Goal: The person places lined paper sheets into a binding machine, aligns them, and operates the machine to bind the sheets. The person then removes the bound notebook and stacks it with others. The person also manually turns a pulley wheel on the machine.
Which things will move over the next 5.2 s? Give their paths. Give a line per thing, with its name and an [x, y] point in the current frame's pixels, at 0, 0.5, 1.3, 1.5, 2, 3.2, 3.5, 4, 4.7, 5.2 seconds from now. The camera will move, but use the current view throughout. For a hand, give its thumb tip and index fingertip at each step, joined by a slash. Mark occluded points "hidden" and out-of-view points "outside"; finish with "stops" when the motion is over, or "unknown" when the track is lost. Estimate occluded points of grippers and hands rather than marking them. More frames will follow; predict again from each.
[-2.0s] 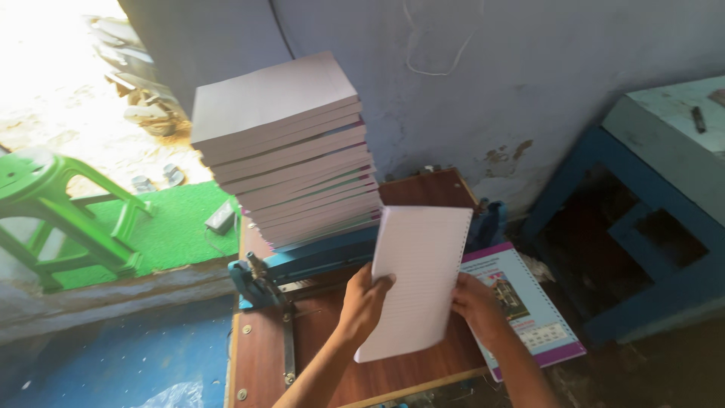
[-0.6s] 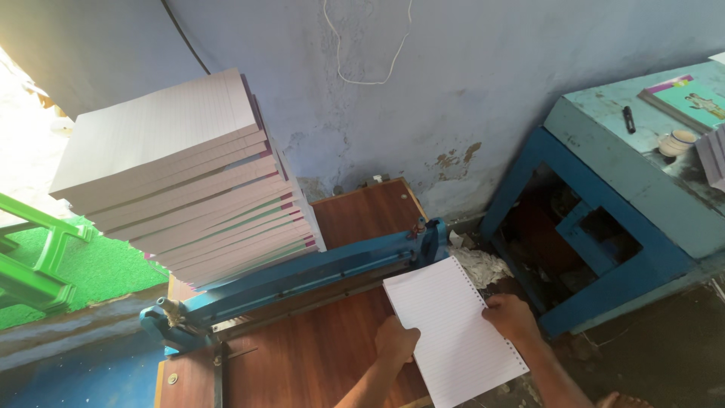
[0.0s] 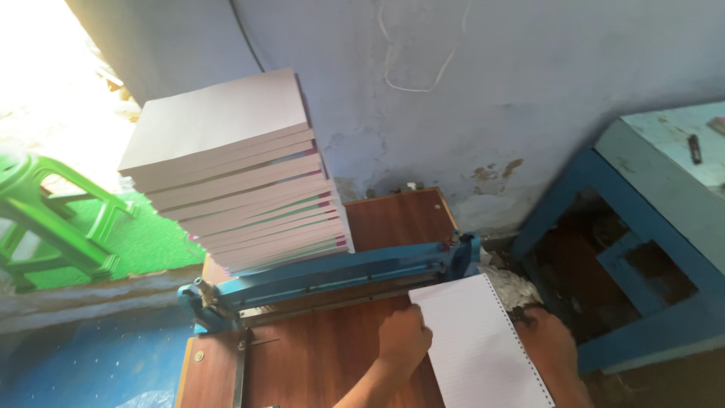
bundle of lined paper sheets: [478, 349] [453, 321] stops
bundle of lined paper sheets: [217, 119] [217, 119] [217, 119] [217, 119] [214, 105] [203, 110] [203, 113] [199, 108] [184, 80] [290, 268]
left hand: [423, 329]/[420, 325] [368, 238]/[397, 239] [235, 143]/[233, 134] [242, 140]/[236, 128] [253, 136]/[238, 135] [250, 118]/[249, 119] [243, 113]/[237, 108] [131, 159]/[122, 146] [2, 56]/[8, 47] [205, 278]/[206, 266]
right hand: [517, 322]/[524, 312] [388, 256]/[381, 234] [286, 129]/[283, 114] [284, 126]/[285, 114] [282, 122]/[287, 116] [272, 114]/[271, 104] [271, 97]/[266, 79] [254, 78]/[254, 69] [268, 11]/[276, 12] [363, 240]/[367, 244]

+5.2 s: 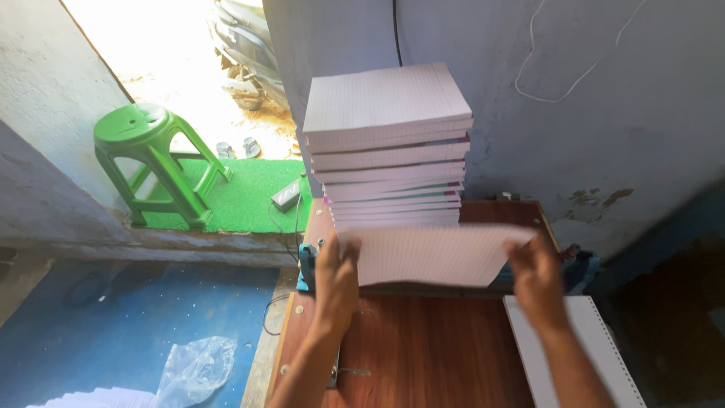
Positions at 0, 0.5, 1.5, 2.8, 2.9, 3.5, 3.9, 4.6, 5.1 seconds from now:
bundle of lined paper sheets: [428, 256] [416, 306] [417, 310] [414, 337] [414, 338] [404, 326] stops
left hand: [355, 247]/[357, 236] [356, 303]/[359, 294] [356, 301]/[362, 297] [353, 365]/[369, 344] [355, 360]/[368, 346] [353, 362]/[334, 351] [357, 364]/[360, 365] [356, 354]/[355, 356] [353, 357]/[353, 355]
right hand: [509, 244]/[505, 250] [471, 298]/[467, 287] [480, 302]/[481, 289] [477, 365]/[483, 357] [477, 368]/[482, 360] [463, 354]/[466, 344] [460, 355]/[462, 346] [450, 371]/[465, 342] [450, 365]/[463, 340]

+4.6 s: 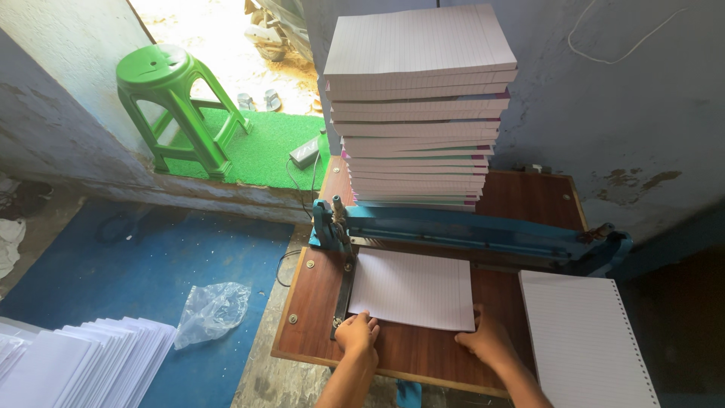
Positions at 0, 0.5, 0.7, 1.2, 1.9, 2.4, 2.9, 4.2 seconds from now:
right hand: [458, 336]/[477, 309] [458, 330]/[476, 307] [460, 331]/[474, 320] [457, 329]/[469, 319] [460, 333]/[471, 321] [456, 332]/[468, 319] [457, 332]/[469, 318] [466, 322]/[466, 327]

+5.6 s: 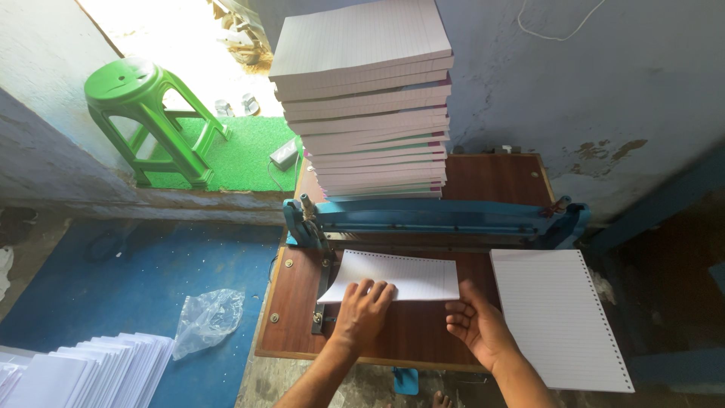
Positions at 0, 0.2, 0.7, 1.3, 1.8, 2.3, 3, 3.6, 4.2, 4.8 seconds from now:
bundle of lined paper sheets: [394, 278] [406, 271] [466, 264] [547, 319] [566, 321] [568, 322] [566, 321] [573, 318] [538, 284] [538, 284]
left hand: [383, 299]/[389, 286] [390, 282]/[398, 271] [422, 251]/[428, 252] [499, 302]/[502, 308] [523, 305]/[518, 314] [514, 306]/[509, 308] [516, 310]/[515, 309] [501, 249]/[489, 279] [395, 118]/[383, 118] [373, 60]/[367, 41]
right hand: [465, 289]/[455, 299] [475, 285]/[461, 290] [504, 278]/[499, 272] [588, 311]/[593, 306] [601, 316]/[608, 308] [601, 315]/[609, 307] [599, 315]/[607, 307] [580, 259]/[602, 286] [468, 127]/[479, 123] [412, 55]/[411, 37]

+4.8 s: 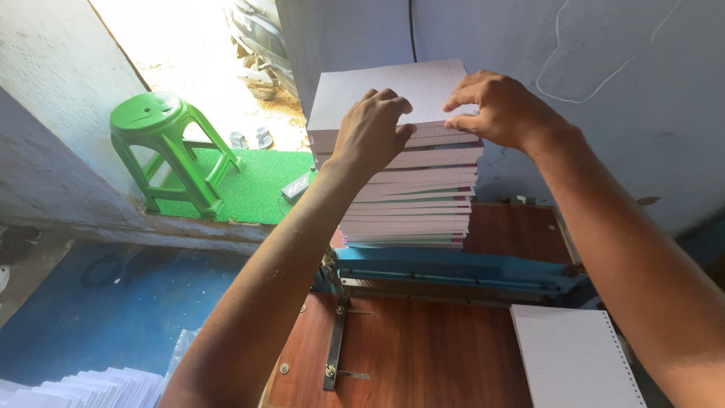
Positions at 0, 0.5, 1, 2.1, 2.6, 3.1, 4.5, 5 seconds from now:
bundle of lined paper sheets: [393, 91] [388, 90] [386, 94] [388, 82] [392, 43] [429, 156] [417, 324] [417, 326]
left hand: [411, 127]/[407, 110] [414, 125]/[400, 123] [427, 125]/[404, 120] [313, 109]/[319, 105] [292, 31]/[291, 18] [320, 129]/[321, 122] [357, 315]/[360, 313] [355, 319]/[360, 318]
right hand: [448, 126]/[448, 110] [446, 122]/[450, 112] [447, 114]/[448, 107] [454, 71]/[451, 63] [506, 4]/outside [537, 119]/[544, 111] [482, 321]/[473, 320] [483, 323]/[475, 313]

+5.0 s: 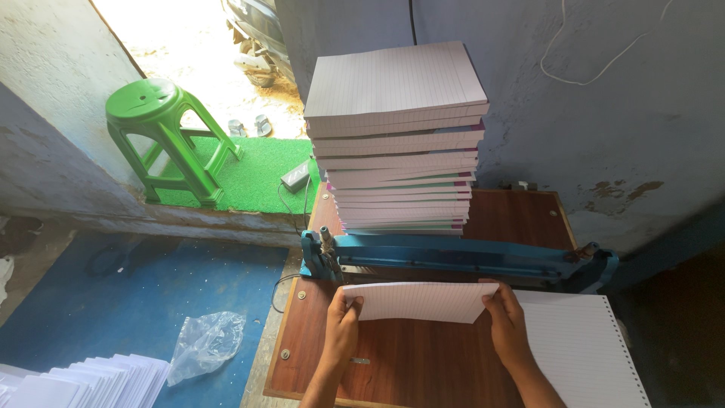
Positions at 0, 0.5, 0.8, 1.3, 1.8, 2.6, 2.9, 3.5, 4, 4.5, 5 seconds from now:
bundle of lined paper sheets: [420, 301] [422, 304] [428, 307] [419, 328] [420, 318] [406, 315] stops
left hand: [359, 297]/[363, 295] [359, 299]/[363, 294] [351, 313]/[367, 298] [352, 350]/[373, 330] [360, 339]/[348, 316] [362, 347]/[367, 345] stops
right hand: [487, 297]/[478, 288] [509, 299]/[491, 307] [502, 307]/[494, 303] [486, 351]/[485, 346] [477, 340]/[482, 335] [464, 336]/[467, 325] [465, 336]/[467, 324] [450, 363]/[463, 329] [451, 360]/[464, 328] [449, 361]/[465, 335] [450, 363]/[456, 336]

